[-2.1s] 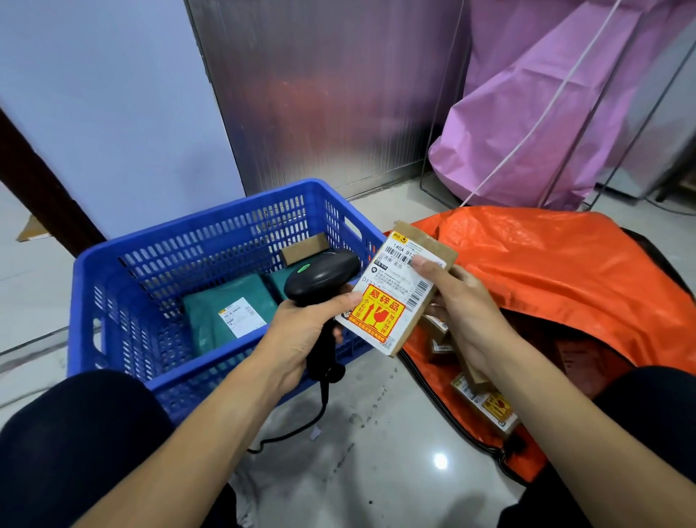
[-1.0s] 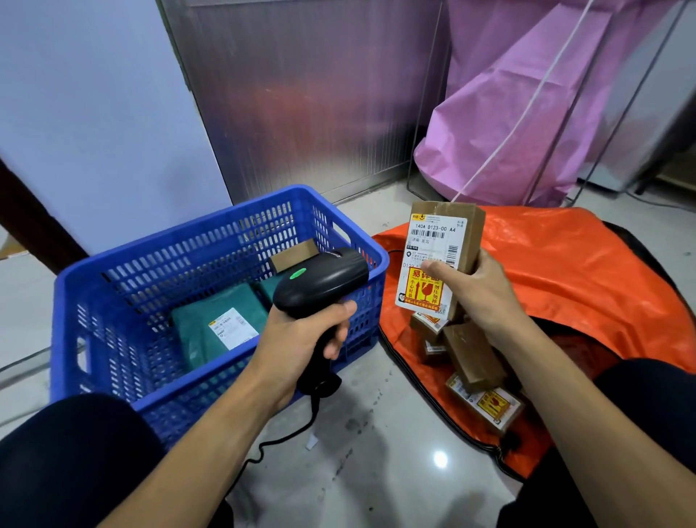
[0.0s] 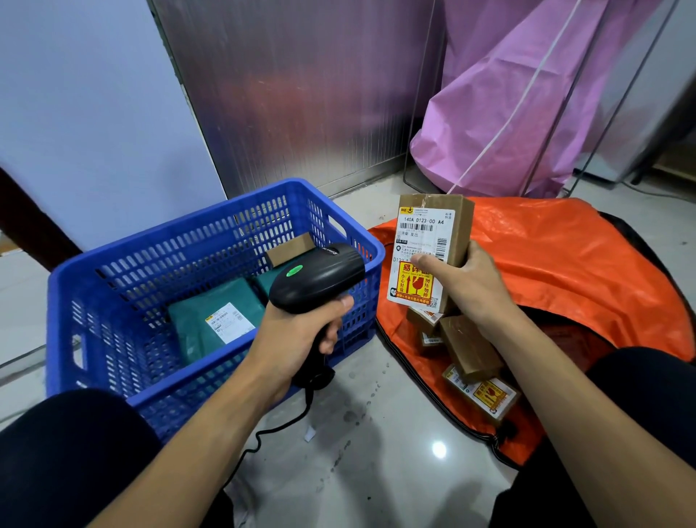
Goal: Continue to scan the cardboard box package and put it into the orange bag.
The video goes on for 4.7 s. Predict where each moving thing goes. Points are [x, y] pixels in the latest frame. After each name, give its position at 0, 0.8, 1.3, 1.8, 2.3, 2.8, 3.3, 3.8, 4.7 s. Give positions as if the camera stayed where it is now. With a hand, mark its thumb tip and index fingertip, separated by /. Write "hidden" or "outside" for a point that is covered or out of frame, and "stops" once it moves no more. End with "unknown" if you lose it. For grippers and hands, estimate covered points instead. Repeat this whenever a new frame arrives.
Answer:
black barcode scanner: [315, 292] [334, 273] [381, 289] [381, 294] [392, 294] [385, 294] [332, 264] [249, 247] [290, 260]
cardboard box with fragile label: [430, 253] [471, 309] [473, 355] [533, 347] [531, 342] [509, 349] hidden hidden [521, 421]
left hand: [353, 301]/[348, 303] [369, 267]/[369, 283] [425, 283]/[424, 302] [425, 288]/[421, 307] [429, 292]/[425, 307] [424, 290]/[422, 307] [366, 256]/[367, 276] [273, 242]/[276, 253] [308, 267]/[306, 272]
right hand: [415, 257]/[430, 238] [478, 298]/[464, 309] [484, 340]/[477, 362] [548, 348]/[548, 355] [552, 343]/[545, 353] [531, 342]/[525, 357] [487, 330]/[489, 338] [409, 303]/[407, 306] [412, 296]/[408, 302]

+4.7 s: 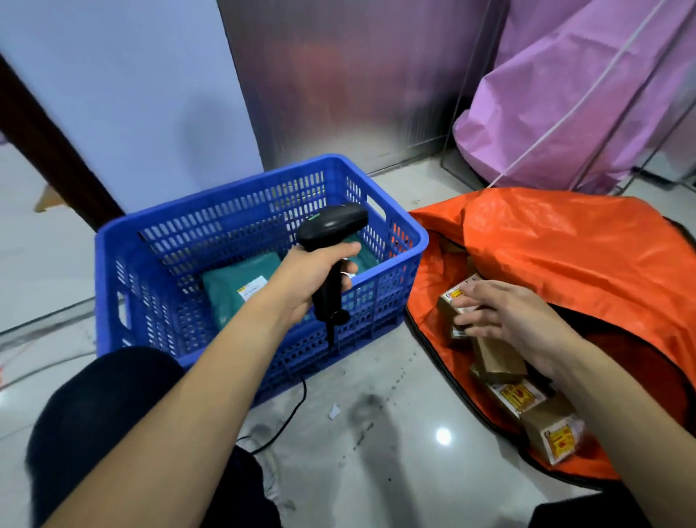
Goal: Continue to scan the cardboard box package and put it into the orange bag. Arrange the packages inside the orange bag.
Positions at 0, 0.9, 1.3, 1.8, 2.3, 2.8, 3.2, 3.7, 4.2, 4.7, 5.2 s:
black barcode scanner: [331, 240] [260, 204] [240, 255] [252, 288] [242, 289] [244, 289] [244, 289] [244, 289] hidden hidden hidden
orange zippered bag: [560, 299] [560, 299] [560, 299] [560, 299] [560, 299] [560, 299] [560, 299] [571, 297] [547, 289] [534, 288] [564, 296]
left hand: [357, 250]/[354, 254] [255, 201]/[266, 215] [242, 260]/[244, 271] [236, 295]/[237, 300] [232, 302]/[228, 312] [331, 248]/[330, 251] [501, 244]/[496, 257] [549, 276]/[539, 284] [517, 324]/[521, 318] [508, 300]/[517, 287] [544, 261]/[554, 217]
right hand: [464, 289]/[456, 295] [236, 235]/[265, 222] [223, 272]/[238, 265] [230, 301]/[247, 296] [248, 277]/[243, 288] [377, 222]/[369, 216] [570, 263]/[561, 272] [634, 314]/[628, 326] [642, 330]/[640, 321] [624, 317]/[642, 306] outside

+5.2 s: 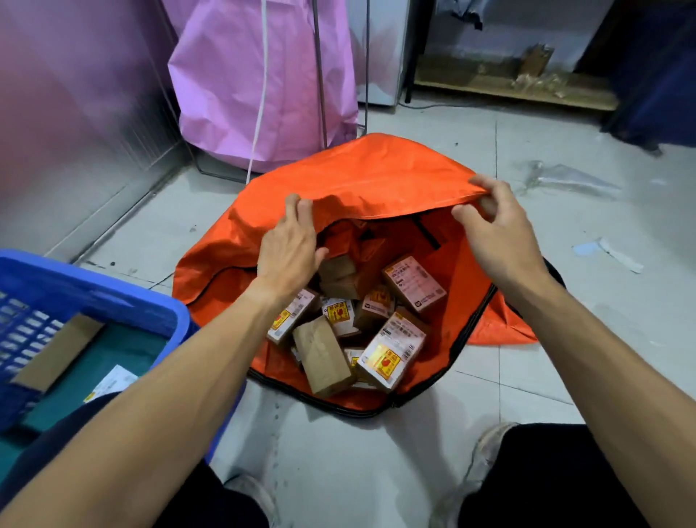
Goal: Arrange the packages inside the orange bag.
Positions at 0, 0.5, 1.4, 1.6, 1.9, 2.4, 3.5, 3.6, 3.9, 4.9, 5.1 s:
orange zippered bag: [364, 267] [381, 274] [398, 276] [397, 275] [395, 278] [388, 278] [385, 277] [384, 278] [384, 278] [385, 282] [390, 280]
cardboard box with fragile label: [391, 351] [391, 351] [391, 351] [391, 351] [391, 351] [391, 351] [393, 385] [392, 387] [368, 335] [283, 228] [283, 228]
plain brown taped box: [323, 355] [323, 355] [291, 433] [289, 433] [281, 437] [276, 441] hidden hidden hidden hidden hidden
cardboard box with fragile label: [357, 367] [357, 367] [357, 367] [357, 367] [357, 367] [357, 367] [357, 367] [357, 367] [357, 367] [342, 374] [353, 337]
left hand: [324, 256]/[305, 210] [307, 160]/[293, 170] [321, 191]/[307, 189] [301, 208]/[305, 205] [305, 210]/[315, 201] [303, 204]/[312, 198] [306, 213]/[310, 205] [303, 209]/[307, 203] [297, 196]/[299, 192] [275, 165]/[276, 161] [281, 172]/[284, 168]
right hand: [454, 206]/[464, 177] [483, 203]/[492, 179] [308, 419]/[347, 403] [306, 416]/[335, 412] [285, 424]/[311, 414] [284, 421]/[302, 429] [386, 386]/[408, 394] [381, 392]/[398, 391] [374, 339]/[397, 342] [336, 404]/[366, 364] [339, 350]/[371, 343]

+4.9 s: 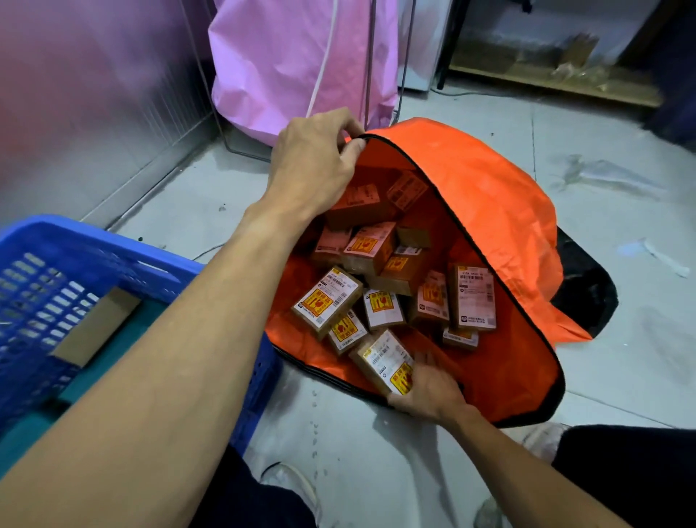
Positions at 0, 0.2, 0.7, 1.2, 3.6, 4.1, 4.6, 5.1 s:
orange zippered bag: [430, 272] [439, 274] [447, 274] [452, 272] [460, 259] [459, 252] [465, 246] [458, 246]
cardboard box with fragile label: [386, 365] [406, 329] [408, 193] stops
cardboard box with white label: [473, 297] [473, 297] [473, 297] [473, 297] hidden hidden [432, 287] [436, 295]
left hand: [362, 134]/[360, 130] [371, 141]/[370, 139] [384, 141]/[382, 139] [414, 133]/[416, 136] [438, 124]/[437, 122] [437, 133]/[439, 125] [445, 115]/[451, 118] [436, 112]/[437, 109]
right hand: [385, 396]/[412, 356] [397, 340]/[422, 334] [411, 209]/[411, 217] [315, 317]/[324, 328] unknown

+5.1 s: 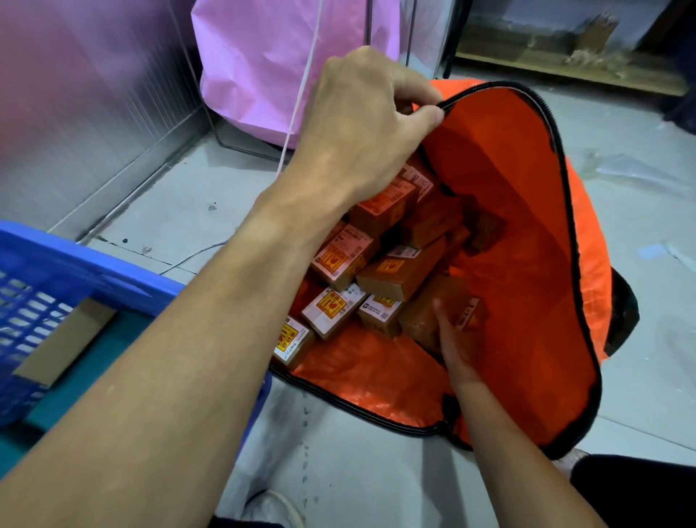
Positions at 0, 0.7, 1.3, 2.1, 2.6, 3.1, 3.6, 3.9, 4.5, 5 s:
orange zippered bag: [462, 267] [457, 273] [446, 275] [440, 274] [452, 281] [439, 284] [438, 281] [413, 274] [401, 274] [400, 273]
cardboard box with white label: [437, 312] [456, 277] [422, 171] hidden hidden hidden hidden hidden hidden hidden
small box with fragile label: [288, 340] [288, 340] [288, 340] [288, 340] [288, 340] [288, 340] [288, 340] [288, 340] [272, 334] [272, 340]
small box with fragile label: [381, 311] [381, 311] [381, 311] [381, 311] [381, 311] [385, 305] [395, 281] [390, 245] [362, 243] [362, 243]
long cardboard box with fragile label: [401, 268] [401, 268] [400, 266] [439, 181] [463, 235] stops
left hand: [437, 104]/[438, 100] [435, 94]/[438, 89] [415, 78]/[419, 75] [408, 89]/[410, 82] [417, 91]/[419, 85] [398, 121]/[403, 122] [357, 140]/[349, 143] [280, 118]/[290, 119] [326, 106]/[336, 110] [324, 99]/[331, 98]
right hand: [428, 302]/[466, 308] [475, 263]/[449, 271] [401, 271]/[419, 284] [442, 198]/[431, 216] [379, 320]/[386, 322] [374, 319]/[377, 327] [408, 283]/[398, 297] [409, 270]/[399, 272] [273, 335]/[283, 354] [294, 341]/[300, 346]

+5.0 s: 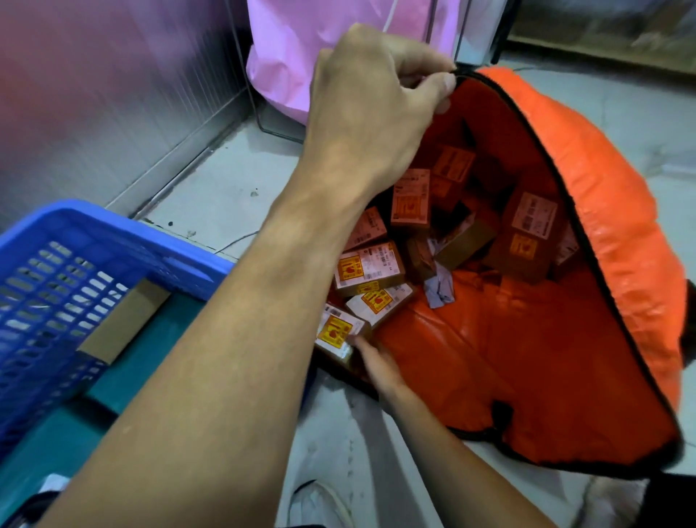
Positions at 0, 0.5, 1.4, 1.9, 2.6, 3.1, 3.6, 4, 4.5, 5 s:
orange zippered bag: [511, 272] [526, 276] [511, 268] [521, 266] [536, 264] [533, 292] [530, 302] [531, 281] [518, 308] [549, 341]
small box with fragile label: [338, 333] [467, 210] [459, 232] stops
small box with fragile label: [380, 303] [380, 303] [380, 303] [385, 312] [394, 326] [446, 174] hidden hidden hidden hidden
small box with fragile label: [369, 268] [369, 268] [377, 269] [385, 275] [399, 285] [501, 129] [495, 135] [493, 150] [494, 186] hidden
left hand: [444, 73]/[451, 72] [479, 57]/[484, 64] [464, 53]/[468, 54] unknown
right hand: [347, 333]/[351, 338] [465, 230]/[454, 244] [378, 263]/[380, 279] unknown

